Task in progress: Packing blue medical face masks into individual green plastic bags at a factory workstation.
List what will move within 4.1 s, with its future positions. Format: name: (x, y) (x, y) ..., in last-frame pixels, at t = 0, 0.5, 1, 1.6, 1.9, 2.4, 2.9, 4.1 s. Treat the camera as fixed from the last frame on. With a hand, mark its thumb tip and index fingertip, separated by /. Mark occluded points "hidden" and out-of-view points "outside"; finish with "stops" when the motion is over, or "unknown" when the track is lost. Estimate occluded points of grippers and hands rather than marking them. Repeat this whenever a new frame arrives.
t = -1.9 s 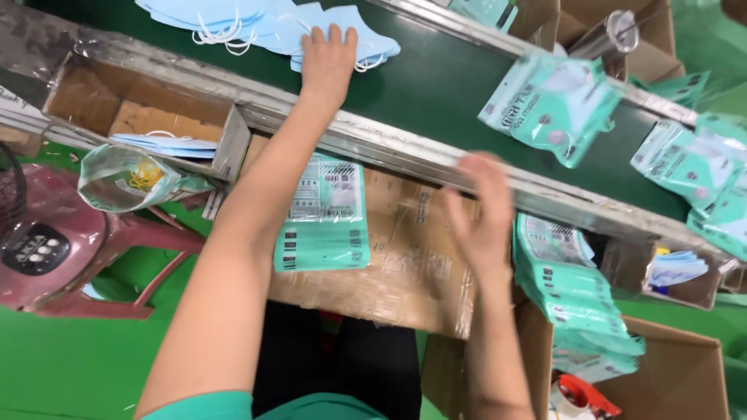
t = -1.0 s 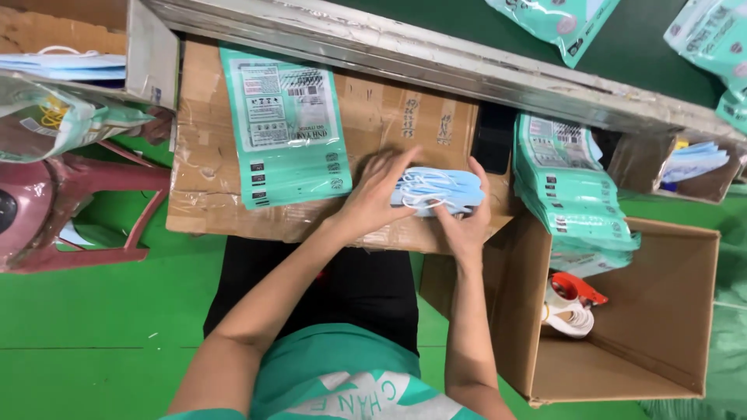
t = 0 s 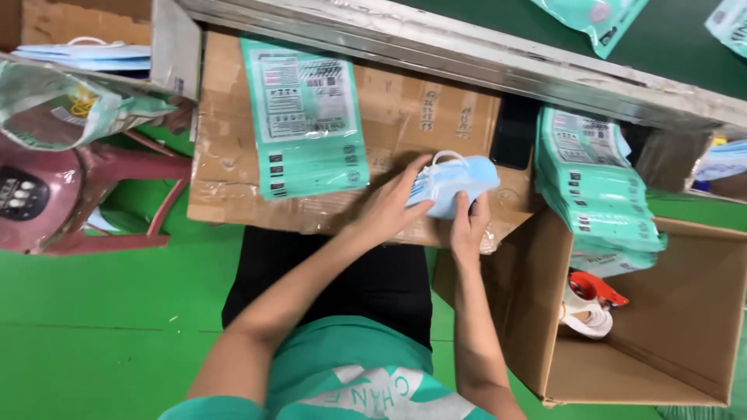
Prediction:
stack of blue face masks: (455, 186) (404, 168) (439, 209) (408, 204) (405, 147) (421, 140) (518, 179) (503, 195)
green plastic mask bag: (305, 107) (305, 107) (350, 120) (369, 117) (350, 81) (412, 140) (459, 181) (479, 186)
left hand: (431, 204)/(426, 156) (320, 160)/(327, 145) (348, 149)/(344, 148) (380, 177)/(375, 167) (379, 155)/(361, 139) (431, 252)/(441, 235) (389, 175)/(391, 161) (425, 169)/(426, 154)
right hand: (458, 194)/(462, 177) (384, 156)/(388, 135) (387, 188)/(396, 177) (407, 172)/(435, 137) (414, 162)/(412, 143) (434, 181)/(445, 167) (482, 183)/(487, 171) (474, 184)/(489, 147)

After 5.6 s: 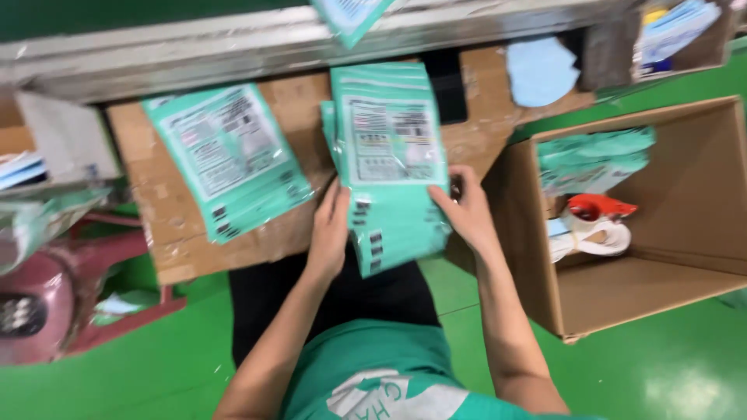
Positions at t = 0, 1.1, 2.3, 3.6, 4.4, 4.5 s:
stack of green plastic bags: (389, 166) (380, 197) (236, 195) (208, 177) (215, 187) (219, 185)
green plastic mask bag: (391, 163) (389, 211) (242, 199) (211, 180) (210, 171) (215, 174)
left hand: (347, 189)/(349, 172) (352, 215)/(355, 205) (196, 215)/(203, 199) (167, 208)/(158, 187) (170, 178)/(139, 147) (164, 181)/(139, 155)
right hand: (433, 191)/(445, 174) (439, 233)/(444, 207) (314, 126)/(314, 119) (271, 207)/(282, 164) (260, 141)/(255, 138) (280, 131)/(268, 130)

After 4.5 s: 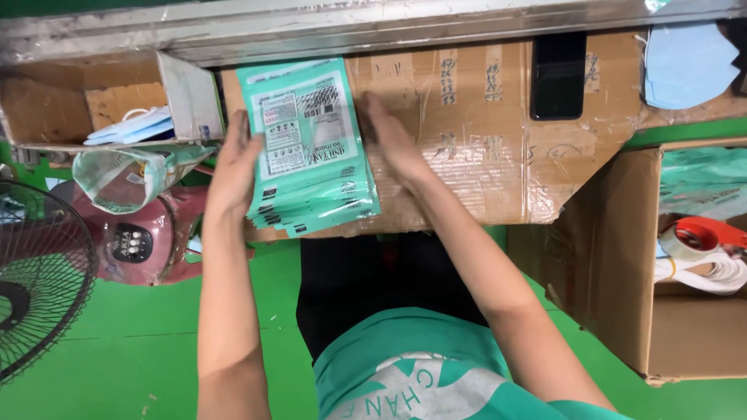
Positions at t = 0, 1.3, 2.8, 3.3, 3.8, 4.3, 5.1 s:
stack of blue face masks: hidden outside (523, 156) (484, 167) (482, 175) (456, 123) (412, 75)
green plastic mask bag: (306, 134) (299, 116) stops
left hand: (262, 136)/(244, 110) outside (482, 189)/(474, 142) (478, 202)/(439, 125) (470, 193)/(444, 126) (238, 177)/(210, 140) (221, 120)/(256, 107)
right hand: (372, 97)/(359, 96) (443, 128)/(434, 115) (512, 166)/(560, 122) (463, 184)/(510, 126) (453, 203)/(514, 135) (465, 126)/(451, 126) (423, 71)/(407, 83)

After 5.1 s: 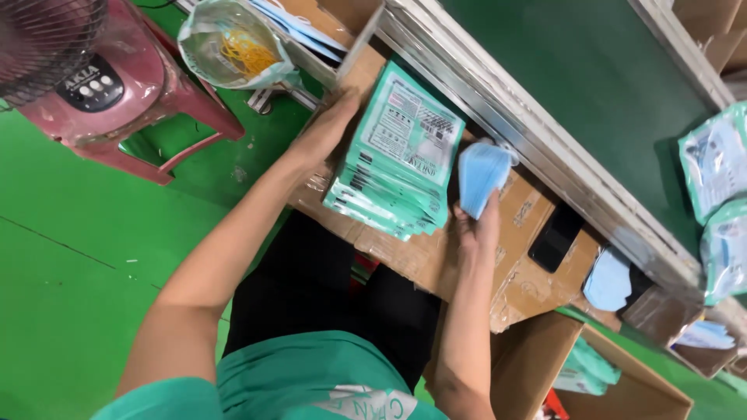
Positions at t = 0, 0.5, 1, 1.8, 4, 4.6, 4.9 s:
stack of blue face masks: (482, 177) (471, 165) (500, 217) (490, 239) (501, 323) (635, 258) hidden
green plastic mask bag: (405, 134) (410, 128) (424, 126) (515, 159) (512, 313) (639, 267) (713, 192)
left hand: (351, 93)/(369, 102) (387, 110)/(375, 75) (414, 155)/(414, 157) (486, 206)/(503, 196) unknown
right hand: (492, 182)/(474, 179) (489, 171)/(472, 165) (526, 216)/(508, 204) (509, 239)/(519, 231) (535, 309)/(534, 304) (619, 282)/(640, 289) (632, 206)/(693, 193)

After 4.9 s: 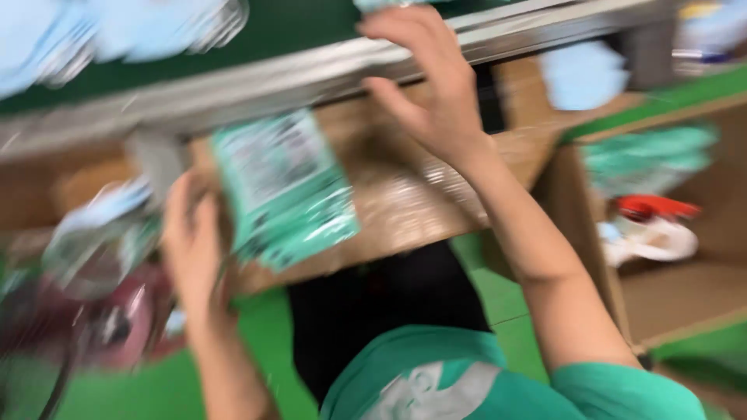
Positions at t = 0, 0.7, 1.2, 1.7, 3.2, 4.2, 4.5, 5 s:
stack of green plastic bags: (284, 184) (276, 182) (268, 184) (269, 180) (275, 166) stops
stack of blue face masks: hidden hidden hidden hidden (321, 62) (427, 159) (419, 163) (422, 153)
left hand: (207, 203)/(194, 177) (231, 179)/(214, 164) (209, 215)/(226, 194) (210, 212)/(227, 196) (322, 99)/(343, 73) (409, 187)/(383, 132) (415, 183)/(395, 142) (420, 183)/(404, 159)
right hand: (370, 80)/(372, 30) (302, 128)/(295, 115) (318, 142)/(304, 134) (319, 147)/(308, 129) (390, 153)/(425, 98) (416, 185)/(455, 119) (409, 195)/(432, 132) (443, 158)/(443, 163)

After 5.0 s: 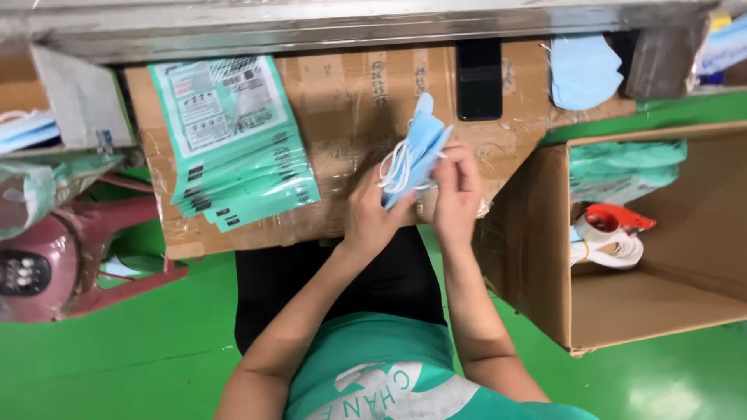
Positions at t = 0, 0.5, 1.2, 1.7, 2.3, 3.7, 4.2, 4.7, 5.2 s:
stack of blue face masks: (414, 152) (431, 170) (425, 158) (430, 156) (409, 146) (526, 158) (525, 167) (416, 169) (517, 161)
left hand: (407, 186)/(393, 155) (404, 179)/(400, 171) (364, 165)/(386, 157) (363, 166)/(391, 158) (422, 190)/(401, 149) (331, 178)/(333, 162) (267, 148)/(269, 148) (247, 140)/(240, 139) (279, 170)/(280, 157)
right hand: (436, 161)/(435, 167) (481, 170)/(465, 161) (497, 162)/(480, 146) (484, 166)/(466, 149) (467, 167)/(450, 144) (493, 150)/(480, 141) (500, 145)/(491, 147) (442, 152)/(429, 129) (480, 144)/(480, 143)

